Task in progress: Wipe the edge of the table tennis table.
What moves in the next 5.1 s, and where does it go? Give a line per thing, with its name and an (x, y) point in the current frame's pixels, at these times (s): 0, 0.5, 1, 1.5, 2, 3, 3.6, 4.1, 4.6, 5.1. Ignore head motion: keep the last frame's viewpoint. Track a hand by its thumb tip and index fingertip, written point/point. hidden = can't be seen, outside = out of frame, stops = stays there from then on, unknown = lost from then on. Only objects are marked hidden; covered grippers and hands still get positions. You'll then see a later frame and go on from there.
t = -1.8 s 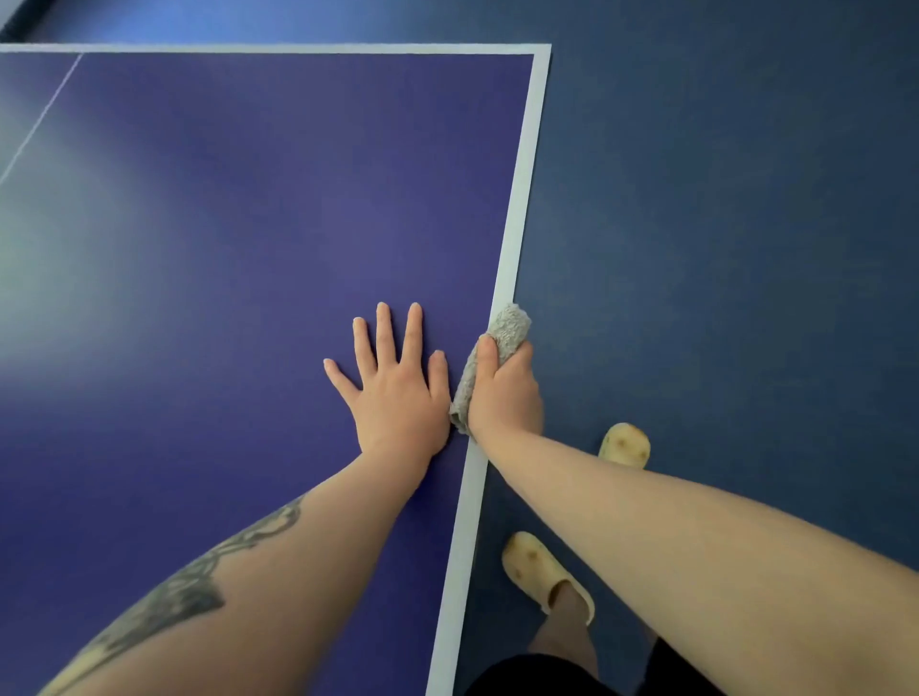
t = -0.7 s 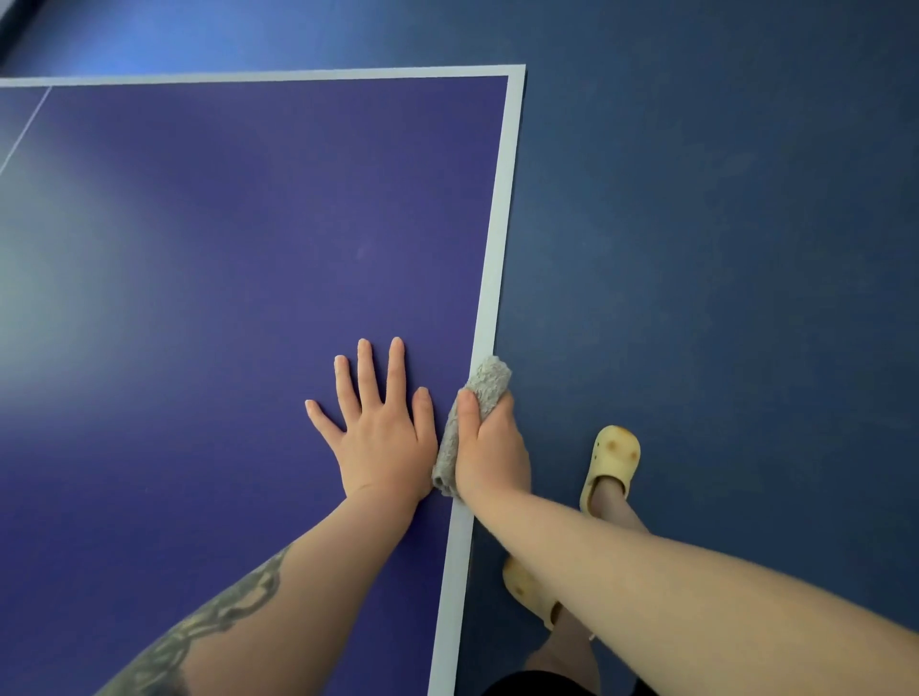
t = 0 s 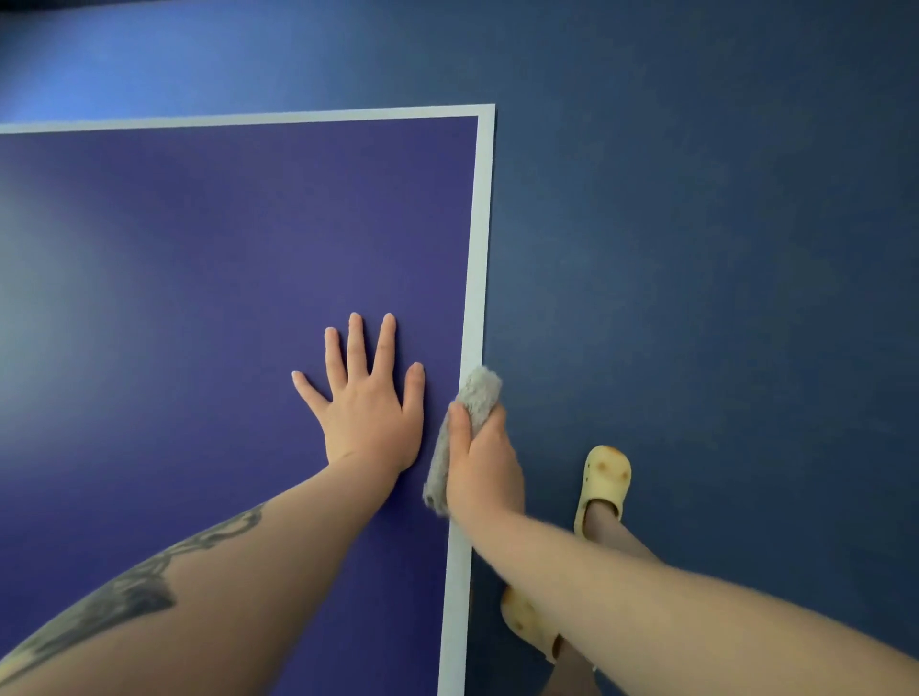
gray cleaning rag: (461, 431) (463, 417) (460, 420) (466, 357) (470, 305) (471, 207) (473, 208) (481, 171) (540, 104) (540, 60)
left hand: (410, 363)/(383, 316) (410, 362)/(383, 314) (411, 352)/(385, 304) (419, 268)/(394, 230) (422, 267)/(393, 235) (413, 236)/(390, 205) (420, 163)/(396, 136) (417, 162)/(393, 134) (478, 146)/(438, 136) (506, 114)/(456, 107)
right hand: (459, 398)/(473, 396) (459, 384)/(475, 384) (455, 388)/(477, 381) (466, 320)/(484, 326) (466, 269)/(485, 276) (472, 175)/(486, 194) (468, 172)/(487, 180) (468, 136)/(487, 162) (515, 95)/(519, 96) (521, 50)/(504, 54)

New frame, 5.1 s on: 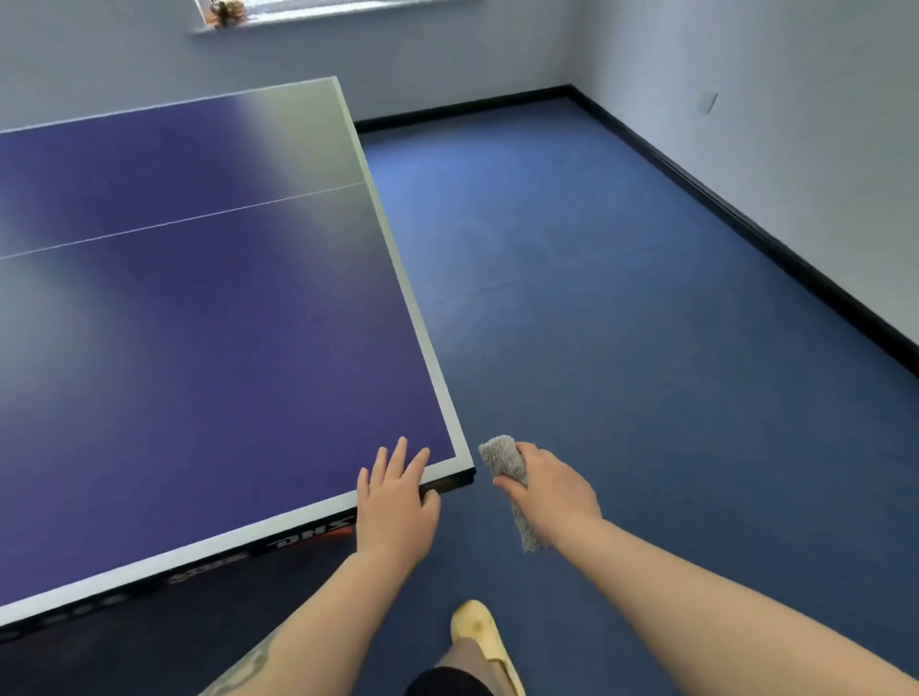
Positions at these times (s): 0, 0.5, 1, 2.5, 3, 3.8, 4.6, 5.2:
gray cleaning rag: (514, 488) (493, 448) (446, 433) (425, 365) (425, 362) (405, 301) (400, 288) (400, 288)
left hand: (427, 481)/(422, 436) (428, 439)/(417, 400) (418, 409)/(411, 382) (400, 363)/(388, 342) (400, 365)/(387, 343) (383, 298)/(367, 283) (383, 303)/(368, 288) (372, 262)/(357, 246)
right hand: (496, 468)/(512, 451) (482, 422)/(495, 428) (439, 408)/(447, 407) (418, 348)/(431, 343) (415, 342)/(430, 337) (399, 283)/(411, 284) (393, 272)/(403, 274) (395, 273)/(406, 271)

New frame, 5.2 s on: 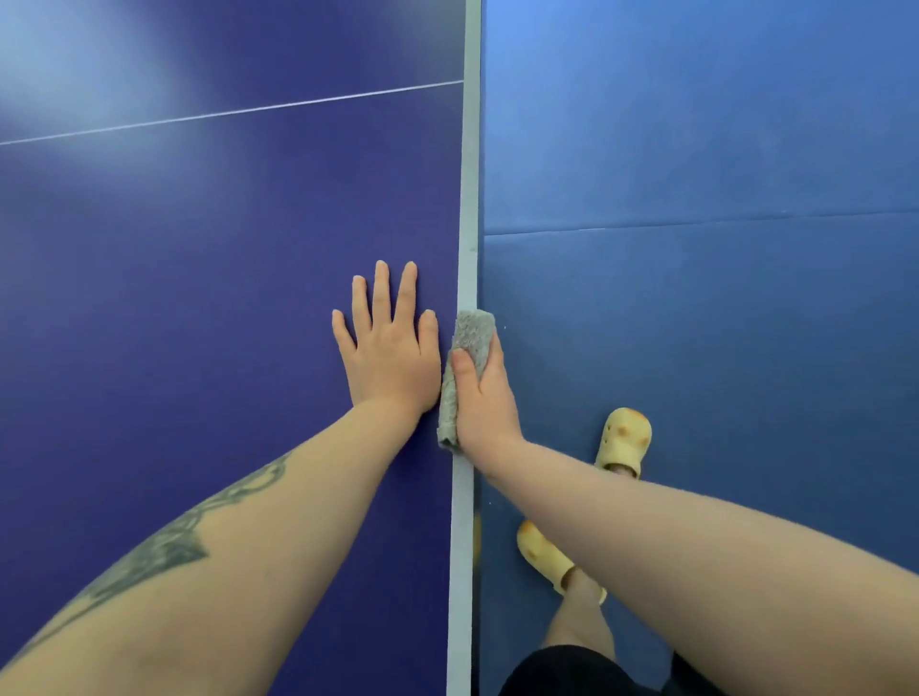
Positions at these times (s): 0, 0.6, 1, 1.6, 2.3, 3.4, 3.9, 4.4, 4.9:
gray cleaning rag: (465, 370) (460, 393) (463, 328) (464, 296) (468, 221) (469, 159) (470, 117) (469, 90) (470, 73)
left hand: (422, 314)/(404, 266) (421, 313)/(403, 270) (421, 312)/(404, 273) (419, 314)/(402, 275) (398, 198)/(371, 161) (424, 132)/(403, 102) (436, 91)/(421, 63) (446, 37)/outside (448, 19)/outside
right hand: (460, 348)/(488, 322) (453, 361)/(487, 338) (454, 296)/(486, 278) (454, 265)/(484, 251) (461, 190)/(488, 188) (461, 123)/(484, 125) (466, 79)/(483, 88) (467, 52)/(485, 63) (468, 37)/(488, 53)

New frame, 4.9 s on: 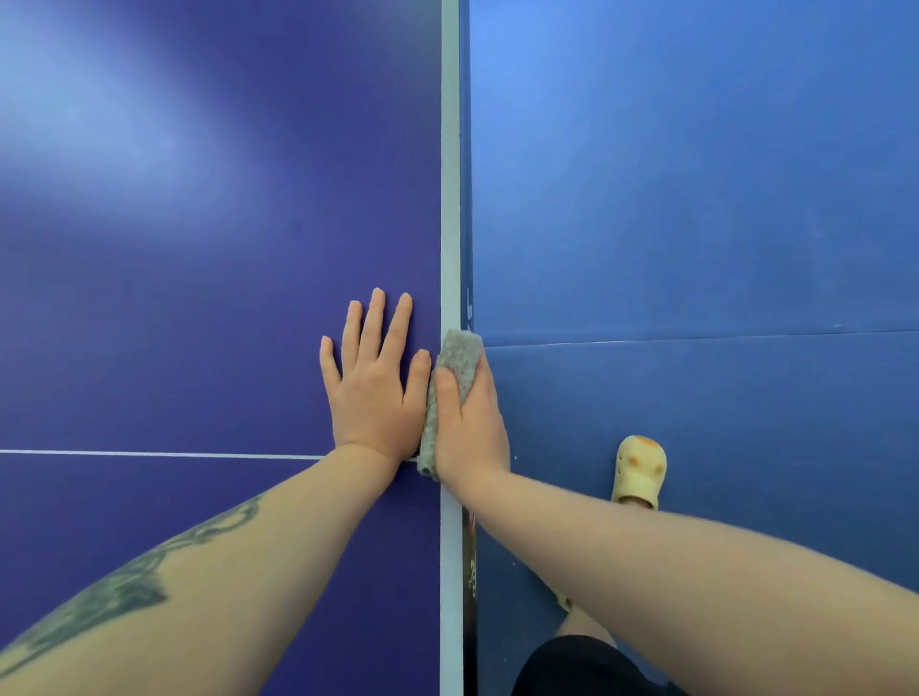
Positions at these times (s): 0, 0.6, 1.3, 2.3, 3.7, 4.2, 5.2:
gray cleaning rag: (449, 395) (444, 407) (445, 276) (449, 148) (448, 74) (446, 33) outside
left hand: (416, 350)/(401, 298) (409, 347)/(396, 299) (412, 353)/(396, 304) (402, 165)/(394, 130) (405, 53)/(392, 26) (405, 54)/(392, 25) outside
right hand: (444, 366)/(474, 341) (437, 372)/(469, 348) (438, 244)/(464, 238) (441, 109)/(461, 113) (442, 32)/(468, 46) outside/(469, 10) outside

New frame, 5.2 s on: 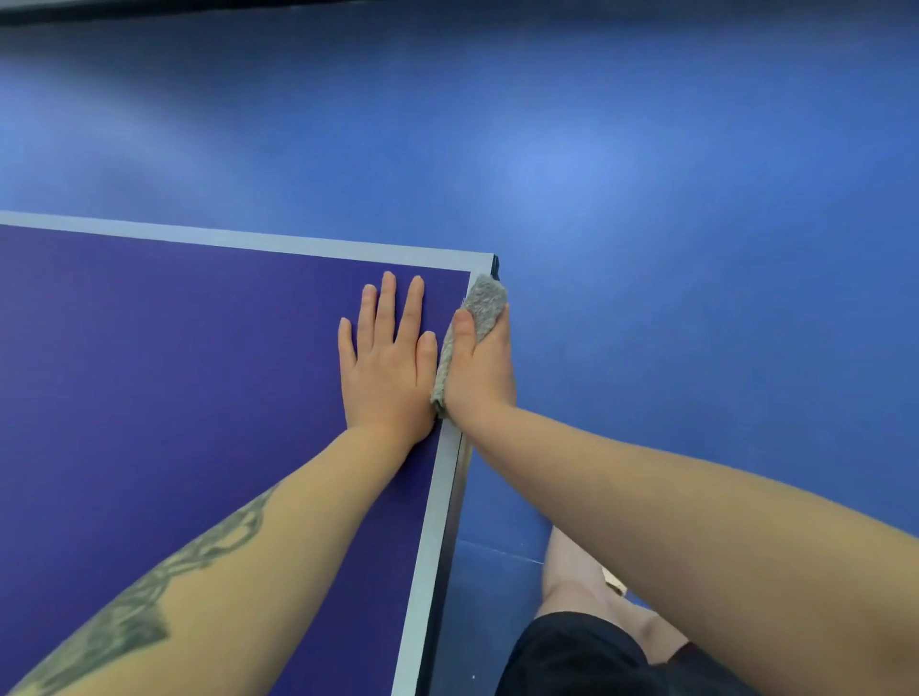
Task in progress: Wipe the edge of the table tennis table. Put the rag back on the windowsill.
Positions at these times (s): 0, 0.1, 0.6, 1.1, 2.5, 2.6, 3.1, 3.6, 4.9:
gray cleaning rag: (470, 336) (466, 357) (478, 313) (520, 268) (543, 295) (554, 268) outside outside outside
left hand: (420, 336)/(408, 282) (423, 336)/(408, 286) (421, 335)/(409, 286) (386, 223)/(388, 198) (448, 267)/(446, 230) (455, 247)/(456, 215) outside outside outside
right hand: (465, 306)/(501, 296) (460, 325)/(496, 310) (466, 271)/(488, 281) (531, 243)/(537, 245) (546, 262)/(559, 272) (562, 236)/(570, 246) outside outside outside

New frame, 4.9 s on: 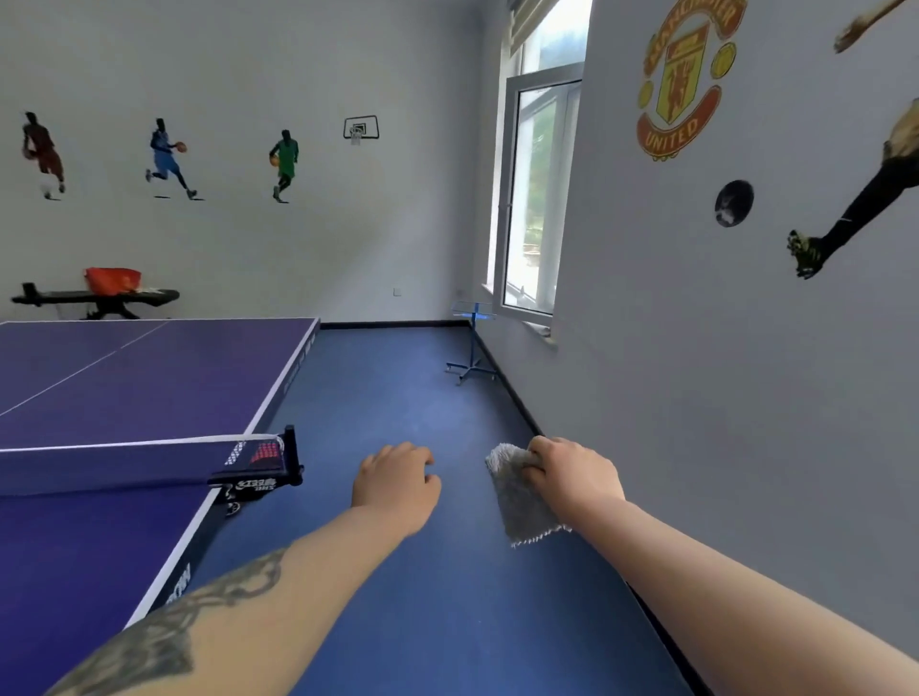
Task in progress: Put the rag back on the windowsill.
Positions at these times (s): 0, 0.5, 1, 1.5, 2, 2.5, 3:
gray cleaning rag: (523, 494) (498, 392) (491, 340) (475, 316) (493, 306) (505, 303) (528, 307)
left hand: (428, 466)/(433, 453) (444, 365)/(447, 361) (453, 318)/(455, 317) (448, 298)/(450, 299) (472, 290)/(475, 291) (489, 288)/(493, 290) (519, 295)/(524, 297)
right hand: (531, 459)/(532, 457) (510, 373)/(510, 374) (498, 327)/(500, 329) (482, 307)/(484, 309) (498, 299)/(501, 301) (511, 298)/(513, 300) (534, 303)/(534, 307)

